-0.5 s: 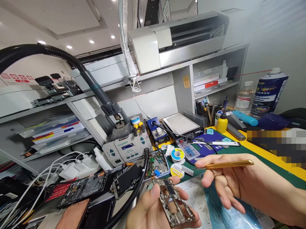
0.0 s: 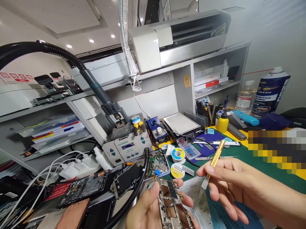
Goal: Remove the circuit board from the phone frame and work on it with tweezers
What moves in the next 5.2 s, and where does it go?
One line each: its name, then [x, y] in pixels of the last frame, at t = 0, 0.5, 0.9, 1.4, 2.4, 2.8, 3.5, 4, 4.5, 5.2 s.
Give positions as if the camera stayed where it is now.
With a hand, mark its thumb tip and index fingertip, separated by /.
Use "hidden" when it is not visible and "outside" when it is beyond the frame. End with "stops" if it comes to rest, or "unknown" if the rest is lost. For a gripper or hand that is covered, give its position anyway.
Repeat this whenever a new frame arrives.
phone circuit board: hidden [170, 202] [160, 188] [166, 182] [162, 182] [165, 185] [173, 195] [171, 201] outside [179, 221]
gold-handled pry tool: [214, 163] [221, 167] [221, 165] [223, 173] [226, 152] [214, 138] [202, 151] [199, 147] stops
silver perforated tweezers: [215, 157] [215, 157] [215, 157] [215, 157] [215, 157] [215, 157] [215, 157] [213, 154] [224, 182] [230, 217]
right hand: [199, 166]/[199, 178] [205, 171]/[203, 180] [205, 171]/[203, 179] [212, 190]/[202, 184] [216, 155]/[217, 172] [213, 150]/[231, 158] [214, 152]/[214, 149] [222, 137]/[226, 140] [217, 180]/[216, 180] [224, 218]/[221, 222]

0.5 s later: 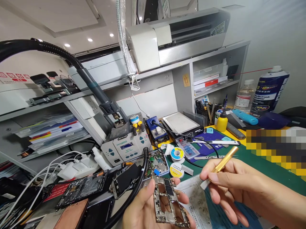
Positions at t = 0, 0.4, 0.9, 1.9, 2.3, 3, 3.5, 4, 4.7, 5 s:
phone circuit board: [169, 202] [158, 188] [165, 181] [160, 182] [163, 185] [171, 195] [169, 201] outside [177, 221] [179, 221]
gold-handled pry tool: [220, 167] [219, 165] [222, 172] [224, 151] [213, 137] [201, 150] [198, 147] stops
silver perforated tweezers: [210, 157] [210, 157] [210, 157] [210, 157] [210, 157] [210, 157] [211, 154] [223, 182] [229, 218] [228, 219]
left hand: [157, 179]/[180, 182] [147, 174]/[166, 175] [152, 171]/[165, 178] [167, 184]/[147, 168] [175, 191]/[148, 163] [175, 197]/[169, 167] [182, 207]/[172, 172] [166, 224]/[190, 201] outside/[181, 189] outside/[182, 191]
right hand: [203, 171]/[201, 180] [204, 171]/[202, 178] [210, 189]/[201, 183] [214, 155]/[216, 172] [212, 149]/[230, 157] [213, 152]/[213, 148] [221, 136]/[225, 139] [215, 180]/[215, 180] [222, 218]/[219, 222] [223, 223]/[218, 226]

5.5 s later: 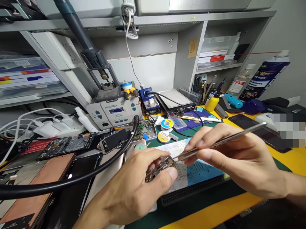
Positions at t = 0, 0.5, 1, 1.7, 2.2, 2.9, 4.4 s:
phone circuit board: [160, 169] [156, 176] [157, 176] [162, 162] [164, 165] [161, 161] [158, 163]
silver perforated tweezers: [221, 142] [216, 131] [215, 131] [220, 141] [218, 149] [230, 148] [238, 180]
left hand: [178, 169]/[174, 175] [159, 153]/[177, 184] [156, 149]/[180, 183] [167, 166]/[163, 148] [168, 168]/[165, 148] [167, 165]/[162, 143] [164, 162]/[164, 144]
right hand: [201, 154]/[203, 152] [202, 137]/[205, 137] [202, 137]/[205, 138] [205, 150]/[204, 150] [199, 160]/[195, 157] [206, 158]/[207, 153] [213, 179]/[210, 180]

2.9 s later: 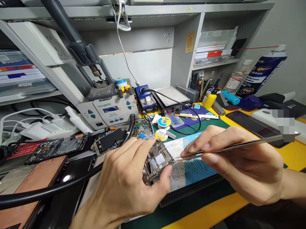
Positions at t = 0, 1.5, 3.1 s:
phone circuit board: [157, 162] [155, 164] [149, 162]
silver perforated tweezers: [229, 148] [239, 181] [235, 169]
left hand: [163, 166]/[158, 142] [160, 162]/[161, 143] [144, 139]/[160, 164]
right hand: [204, 158]/[206, 154] [211, 179]/[209, 184] [213, 169]/[212, 171]

